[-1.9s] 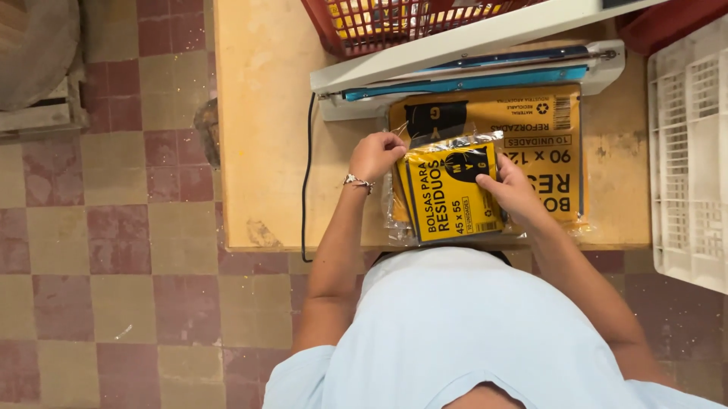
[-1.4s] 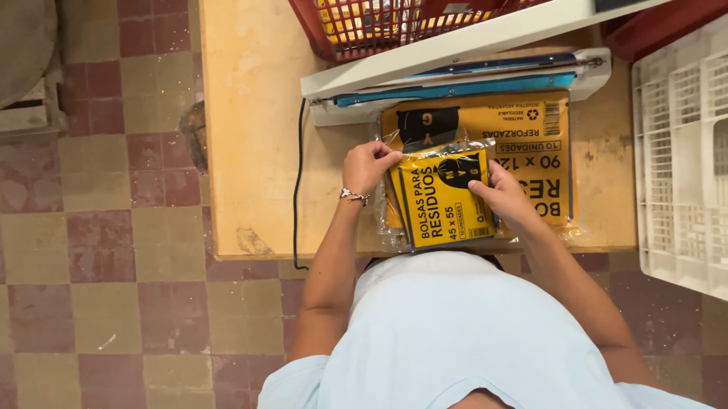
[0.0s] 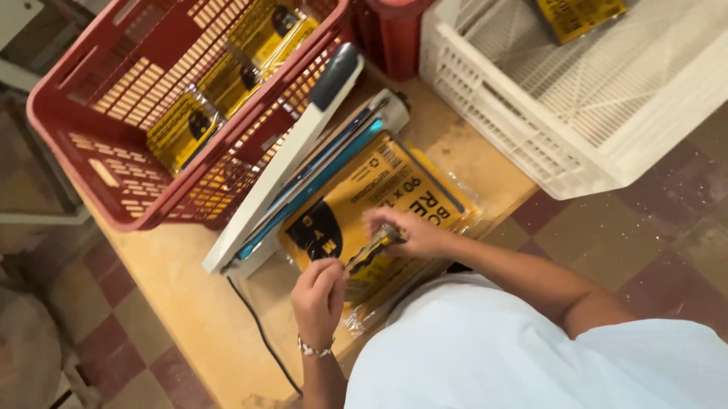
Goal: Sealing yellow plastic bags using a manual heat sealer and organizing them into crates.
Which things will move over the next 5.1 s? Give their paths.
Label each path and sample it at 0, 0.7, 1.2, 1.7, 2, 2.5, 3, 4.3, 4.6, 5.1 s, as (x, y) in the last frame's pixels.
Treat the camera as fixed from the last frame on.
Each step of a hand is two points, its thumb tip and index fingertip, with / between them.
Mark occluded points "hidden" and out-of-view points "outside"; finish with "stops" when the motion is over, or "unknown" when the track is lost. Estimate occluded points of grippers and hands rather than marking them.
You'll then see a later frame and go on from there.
pair of small yellow bag packs: (370, 257) outside outside hidden hidden hidden hidden hidden hidden hidden
small yellow bag pack: hidden hidden hidden (260, 26) (260, 26) (260, 26) (263, 18) (173, 12) (128, 187) (277, 334)
left hand: (341, 270)/(343, 271) (419, 214)/(418, 212) (438, 213)/(434, 215) (271, 222)/(274, 229) (179, 120)/(179, 124) (262, 57)/(250, 67) (260, 28)/(265, 45) (169, 28)/(139, 26) (134, 214)/(107, 218) (297, 332)/(306, 341)
right hand: (379, 252)/(361, 218) outside (555, 19)/(557, 1) (499, 30)/(507, 28) (387, 221)/(394, 223) (360, 219)/(356, 224) unknown

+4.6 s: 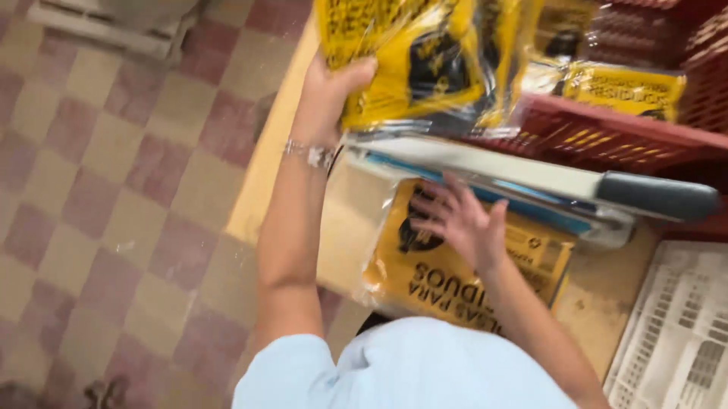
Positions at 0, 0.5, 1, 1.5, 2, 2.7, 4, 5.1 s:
small yellow bag pack: (409, 59) (318, 231) (335, 228) (367, 267) (466, 289) (480, 275) (480, 281) (506, 245)
small yellow bag pack: hidden hidden hidden (339, 221) (339, 221) (349, 224) (407, 275) (418, 210)
left hand: (380, 75)/(359, 44) (330, 249)/(324, 254) (323, 189)/(313, 190) (325, 259)/(322, 260) (447, 224)/(446, 230) (332, 178)/(325, 180) (396, 219)/(396, 215) (391, 176)/(390, 177)
right hand: (502, 206)/(441, 179) (356, 224)/(352, 194) (367, 224)/(367, 196) (387, 265)/(394, 247) (514, 264)/(511, 265) (546, 251)/(550, 251) (479, 265)/(480, 269) (566, 234)/(573, 234)

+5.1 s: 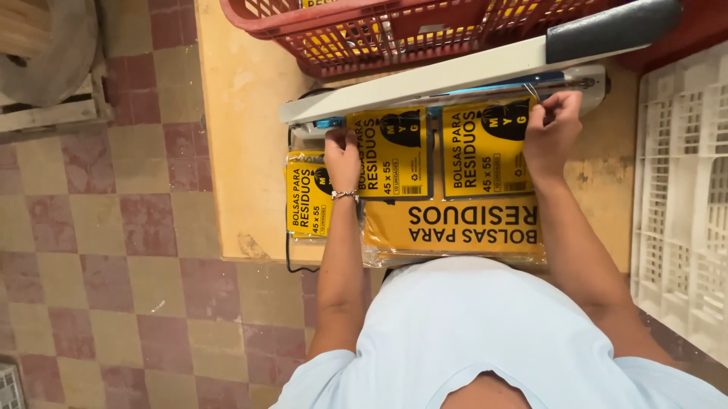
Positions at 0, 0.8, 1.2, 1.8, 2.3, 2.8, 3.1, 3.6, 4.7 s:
white heat sealer with lever arm: (478, 66) (478, 66) (478, 66) (478, 66) (468, 74) (421, 97) (431, 90) (436, 92) (441, 98)
left hand: (348, 132)/(348, 133) (351, 133)/(346, 133) (350, 135)/(345, 134) (350, 134)/(345, 134) (352, 132)/(348, 137) (352, 136)/(348, 143) (354, 146)/(348, 151) (361, 150)/(355, 152) (363, 149)/(352, 160)
right hand: (543, 109)/(549, 105) (450, 163)/(470, 118) (441, 163)/(460, 118) (435, 163)/(453, 117) (464, 62)/(497, 41) (477, 84)/(481, 80) (483, 79)/(495, 59) (485, 78)/(494, 50) (481, 82)/(498, 56)

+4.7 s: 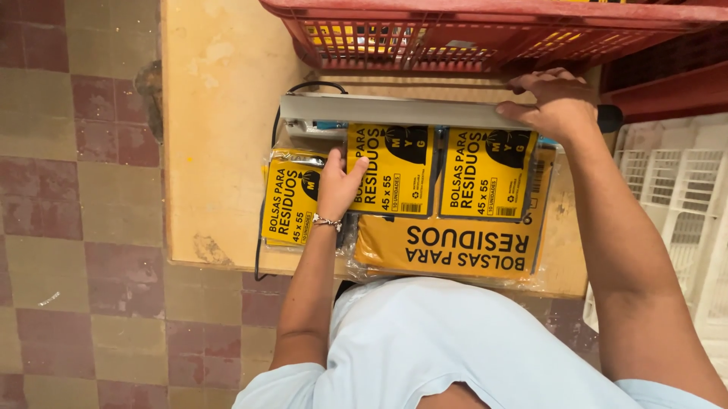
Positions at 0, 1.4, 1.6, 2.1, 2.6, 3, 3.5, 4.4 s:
small yellow bag pack: (487, 173) (487, 173) (487, 173) (461, 172) (498, 228) (508, 252) outside hidden
small yellow bag pack: (389, 169) (387, 171) (387, 166) (365, 211) (412, 252) (481, 257) outside hidden
white heat sealer with lever arm: (446, 114) (452, 108) (486, 101) stops
left hand: (366, 157)/(351, 167) (361, 157)/(351, 166) (360, 160)/(341, 141) (336, 213)/(341, 213) (377, 249)/(380, 246) (458, 255)/(429, 213) (613, 308)/(621, 261) (320, 212)/(295, 204)
right hand: (498, 108)/(512, 83) (503, 100)/(517, 81) (553, 117)/(555, 124) (489, 173)/(503, 169) (520, 226)/(536, 220) (545, 247)/(556, 239) outside (625, 230)/(615, 208)

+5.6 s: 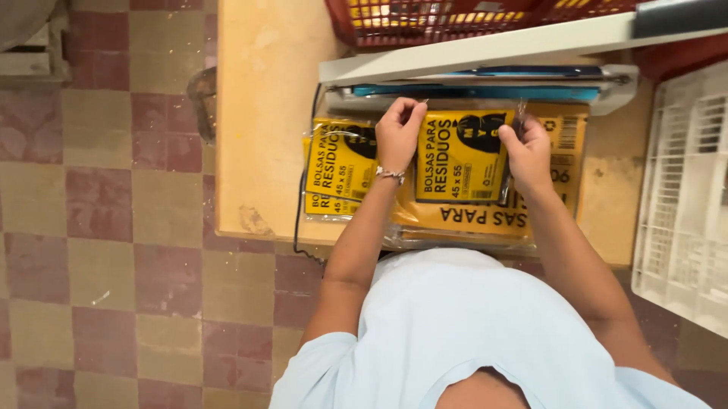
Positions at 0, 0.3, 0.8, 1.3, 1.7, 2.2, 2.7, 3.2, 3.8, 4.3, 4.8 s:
small yellow bag pack: (462, 157) (507, 136) (522, 126) (520, 133) stops
small yellow bag pack: (346, 161) (346, 161) (350, 155) (342, 155) (358, 177) (428, 156) (419, 131) (419, 128) stops
left hand: (424, 106)/(422, 110) (473, 91)/(464, 90) (335, 127)/(320, 128) (312, 124)/(318, 127) (313, 166)/(310, 169) (393, 128)/(386, 128) (384, 103)/(383, 102) (386, 102)/(383, 105) (389, 100)/(383, 109) stops
right hand: (497, 125)/(501, 129) (552, 107)/(571, 104) (560, 111)/(583, 104) (414, 160)/(419, 139) (401, 149)/(398, 143) (464, 114)/(467, 110) (465, 144)/(490, 105) (465, 146)/(487, 103) (466, 159)/(478, 102) (469, 156)/(480, 100) (541, 29)/(578, 43)

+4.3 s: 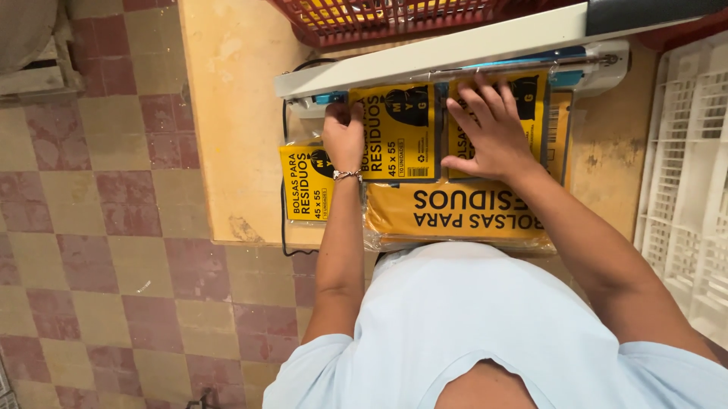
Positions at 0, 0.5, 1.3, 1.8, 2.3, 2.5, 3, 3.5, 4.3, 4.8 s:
small yellow bag pack: (497, 125) (496, 125) (496, 125) (496, 125) (496, 125) (496, 125) (496, 125) (496, 125) (496, 125) (475, 127)
small yellow bag pack: (394, 132) (394, 130) (396, 131) (394, 133) (393, 131) (393, 130) (391, 131) (390, 131) (387, 132) (375, 161)
white heat sealer with lever arm: (489, 43) (486, 45) (454, 61) (450, 66) (455, 66) (458, 67) (456, 71) (452, 68) (443, 63) (469, 37)
left hand: (358, 104)/(353, 114) (358, 106)/(354, 109) (358, 109)/(353, 117) (364, 121)/(357, 126) (365, 127)/(363, 126) (366, 126)/(363, 130) (368, 128)/(353, 137) (362, 135)/(359, 130) (358, 127)/(353, 134) (346, 164)/(348, 167)
right hand: (440, 163)/(448, 102) (504, 23)/(549, 34) (500, 41)/(510, 35) (491, 43)/(504, 23) (484, 49)/(513, 24) (487, 49)/(513, 29) (485, 51)/(511, 31) (481, 49)/(507, 34) (478, 31)/(495, 25) (484, 129)/(512, 120)

